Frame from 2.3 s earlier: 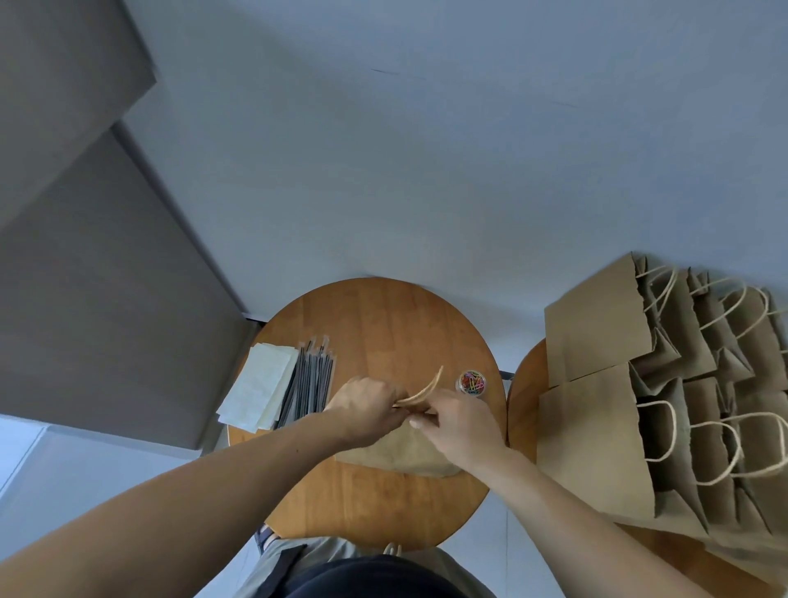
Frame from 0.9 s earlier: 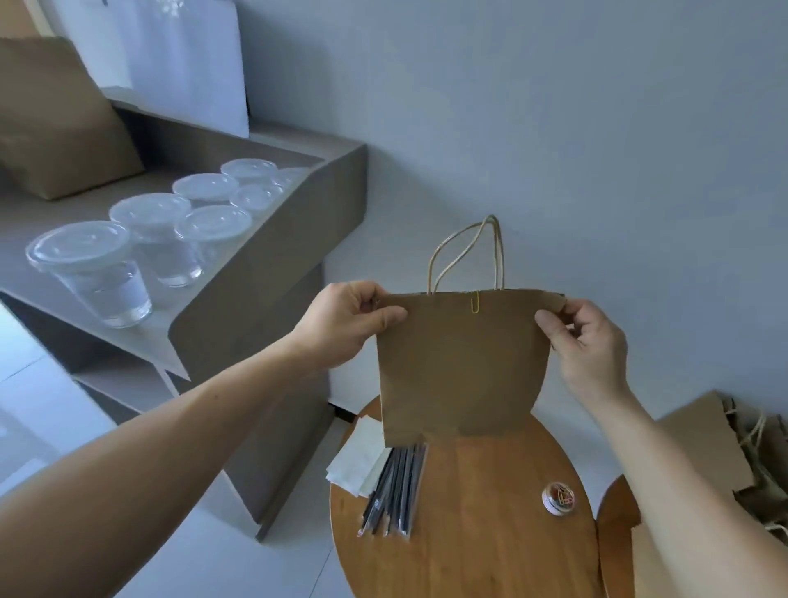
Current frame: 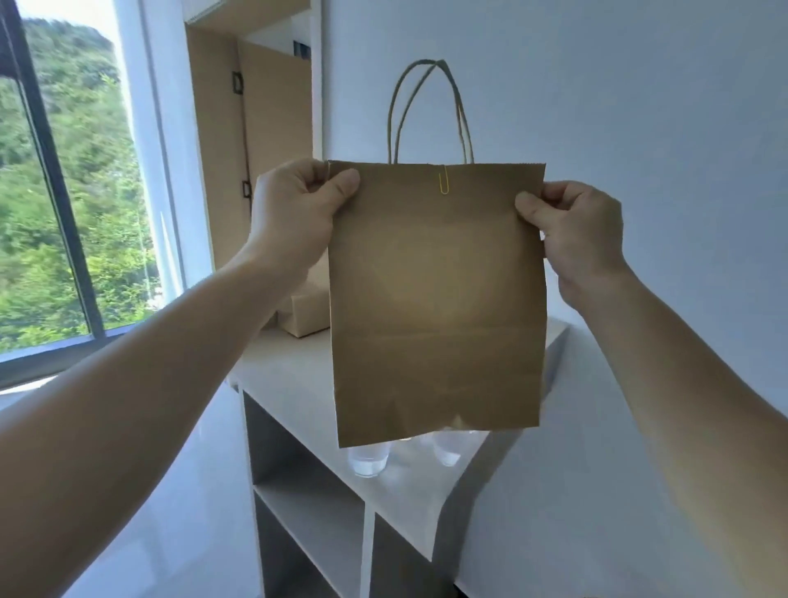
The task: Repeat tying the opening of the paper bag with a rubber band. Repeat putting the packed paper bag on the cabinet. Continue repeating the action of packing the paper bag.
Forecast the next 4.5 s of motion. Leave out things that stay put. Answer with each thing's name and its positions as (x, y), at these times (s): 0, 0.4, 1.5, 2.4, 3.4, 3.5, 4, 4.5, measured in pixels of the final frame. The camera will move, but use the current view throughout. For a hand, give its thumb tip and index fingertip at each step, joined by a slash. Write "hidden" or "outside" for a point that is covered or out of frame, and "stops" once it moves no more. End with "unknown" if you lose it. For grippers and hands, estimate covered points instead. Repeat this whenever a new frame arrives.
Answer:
brown paper bag: (437, 302) (304, 260) (221, 284) (230, 294) hidden hidden hidden hidden
left hand: (354, 176)/(357, 178) (242, 175)/(243, 175) (210, 277)/(209, 277) (247, 252)/(243, 224) (673, 401)/(673, 358) (729, 452)/(727, 406) outside outside
right hand: (516, 195)/(522, 191) (367, 197)/(371, 200) (276, 250)/(273, 248) (295, 254)/(301, 237) (740, 427)/(766, 411) outside outside unknown

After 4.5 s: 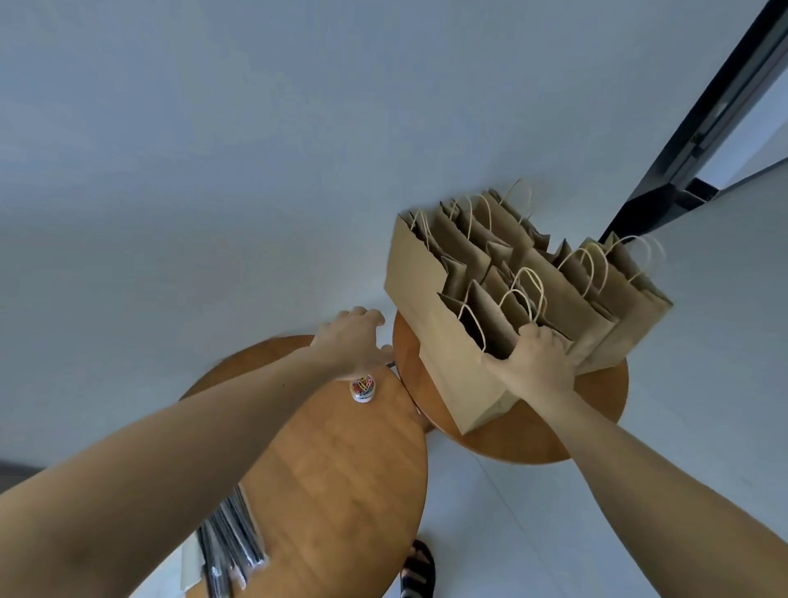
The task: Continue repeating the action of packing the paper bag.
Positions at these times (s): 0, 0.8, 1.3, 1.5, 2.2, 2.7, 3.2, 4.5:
brown paper bag: (465, 366) (414, 397) (276, 467) (260, 476) (271, 482) (280, 483) (273, 481) (273, 481)
left hand: (391, 344)/(381, 316) (341, 380)/(330, 348) (249, 472)/(232, 444) (248, 478)/(232, 456) (180, 548)/(188, 557) (210, 517)/(210, 516) (246, 494)/(204, 441) unknown
right hand: (481, 354)/(522, 338) (428, 340)/(433, 344) (266, 455)/(279, 450) (244, 489)/(265, 473) (315, 464)/(322, 461) (319, 474)/(327, 461) (249, 501)/(284, 431) unknown

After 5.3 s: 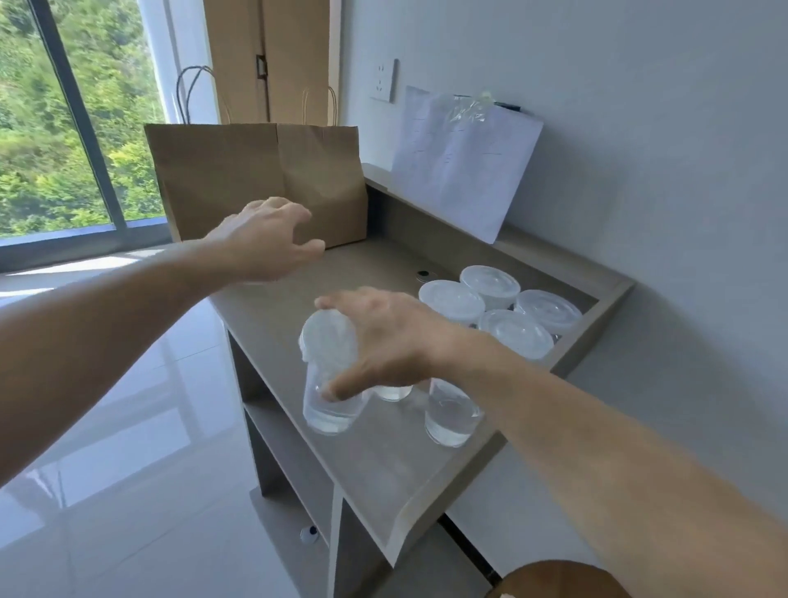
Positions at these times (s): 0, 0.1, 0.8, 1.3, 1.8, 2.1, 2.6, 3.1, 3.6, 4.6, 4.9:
clear lidded plastic cup: (334, 370) (363, 336) outside outside outside outside outside outside outside outside outside
left hand: (323, 243)/(308, 212) (355, 220)/(341, 194) outside outside outside outside outside outside outside outside outside
right hand: (320, 390)/(316, 299) (357, 359)/(352, 258) outside outside outside outside outside outside outside outside outside

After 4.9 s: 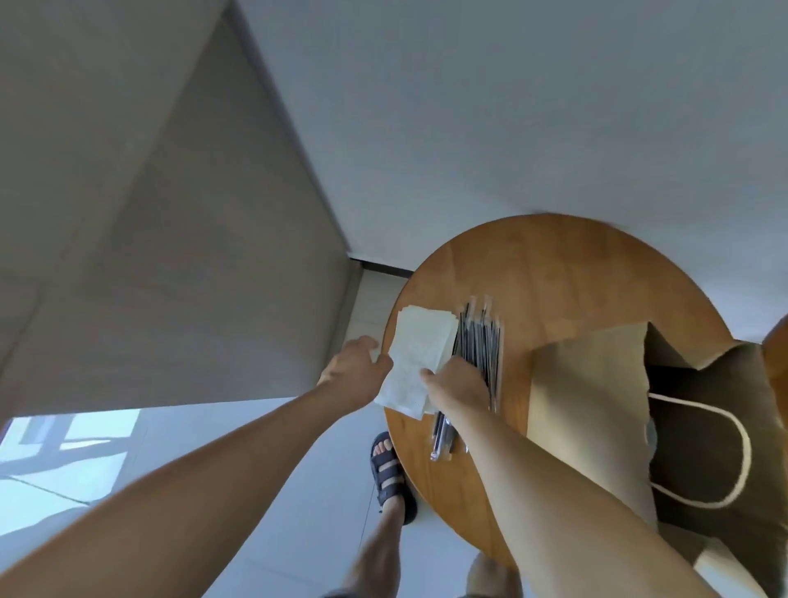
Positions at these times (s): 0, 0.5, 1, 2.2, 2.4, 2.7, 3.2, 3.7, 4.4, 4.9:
white paper napkin: (415, 360) (416, 361) (419, 361) (416, 362) (416, 361) (410, 368) (422, 367) (426, 363) (621, 317) outside
wrapped black straw: hidden hidden hidden hidden hidden hidden (480, 377) (465, 352) (602, 307) outside
left hand: (383, 351)/(373, 339) (383, 353)/(373, 340) (383, 365)/(374, 356) (381, 367)/(373, 358) (387, 356)/(379, 345) (412, 344)/(406, 353) (414, 353)/(415, 356) (416, 347)/(423, 354) (627, 294)/(606, 276) outside
right hand: (423, 367)/(437, 387) (427, 371)/(433, 379) (435, 365)/(446, 358) (440, 350)/(443, 359) (423, 349)/(424, 355) (428, 361)/(436, 366) (478, 392)/(482, 400) (459, 376)/(463, 377) (660, 321)/(704, 286) outside

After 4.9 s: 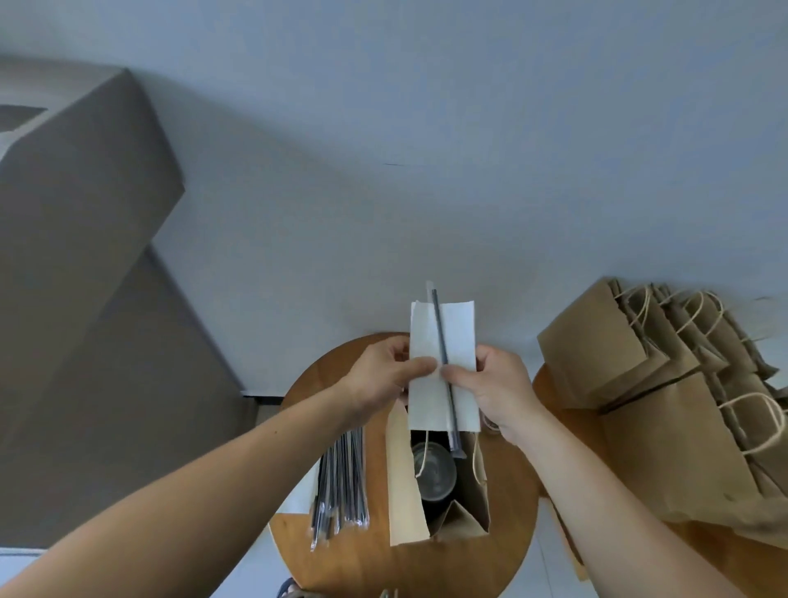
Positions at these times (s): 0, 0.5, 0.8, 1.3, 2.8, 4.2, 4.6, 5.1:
brown paper bag: (436, 475) (436, 478) (436, 473) (437, 466) (430, 467) (445, 484) (452, 472) (454, 461)
white paper napkin: (443, 366) (434, 393) (425, 450) (421, 472) hidden hidden hidden hidden
wrapped black straw: (445, 369) (435, 391) (423, 436) hidden hidden hidden hidden hidden
left hand: (433, 362)/(430, 354) (393, 413)/(397, 425) (378, 414)/(391, 425) (374, 425)/(390, 430) (459, 480)/(452, 454) (432, 445)/(419, 457) (434, 453)/(432, 447) (437, 445)/(431, 449)
right hand: (438, 367)/(442, 358) (441, 397)/(440, 397) (437, 454)/(438, 453) (429, 465)/(419, 461) (450, 450)/(446, 469) (475, 451)/(489, 462) (470, 451)/(480, 461) (512, 409)/(509, 419)

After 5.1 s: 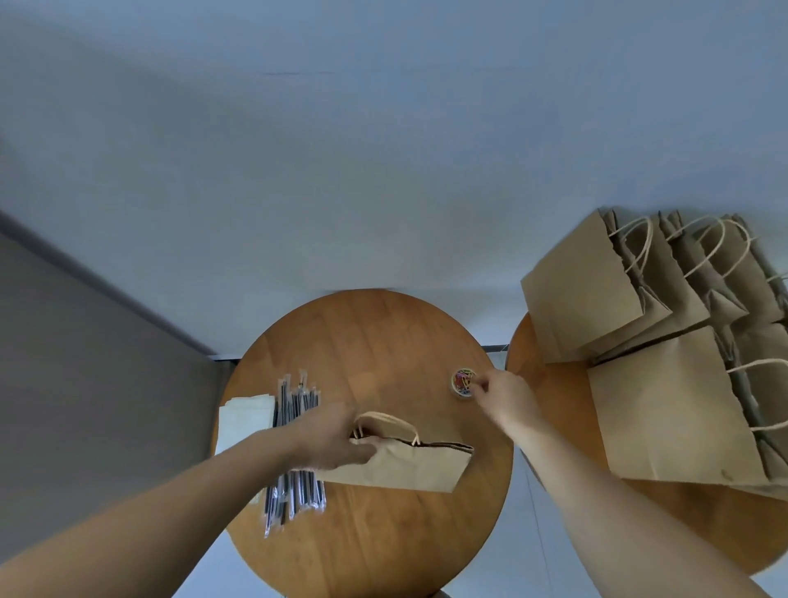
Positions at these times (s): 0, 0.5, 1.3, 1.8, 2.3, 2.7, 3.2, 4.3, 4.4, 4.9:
brown paper bag: (396, 459) (399, 439) (384, 460) (367, 491) (367, 491) (359, 490) (364, 482) (373, 476) stops
yellow paper clip: hidden hidden (375, 381) (355, 400) (372, 400) (365, 483) (380, 454) (379, 432) (379, 431) hidden
left hand: (374, 444)/(370, 446) (367, 432)/(368, 435) (380, 446)/(377, 414) (347, 399)/(352, 415) (362, 399)/(364, 407) (345, 450)/(363, 391) (375, 452)/(377, 443) (371, 429)/(374, 429) (372, 426)/(374, 428) (371, 421)/(373, 425)
right hand: (476, 382)/(474, 392) (470, 380)/(471, 389) (376, 375)/(378, 372) (363, 389)/(355, 389) (376, 395)/(379, 400) (364, 474)/(368, 473) (384, 455)/(384, 455) (380, 417)/(382, 421) (379, 417)/(382, 420) (377, 416)/(391, 418)

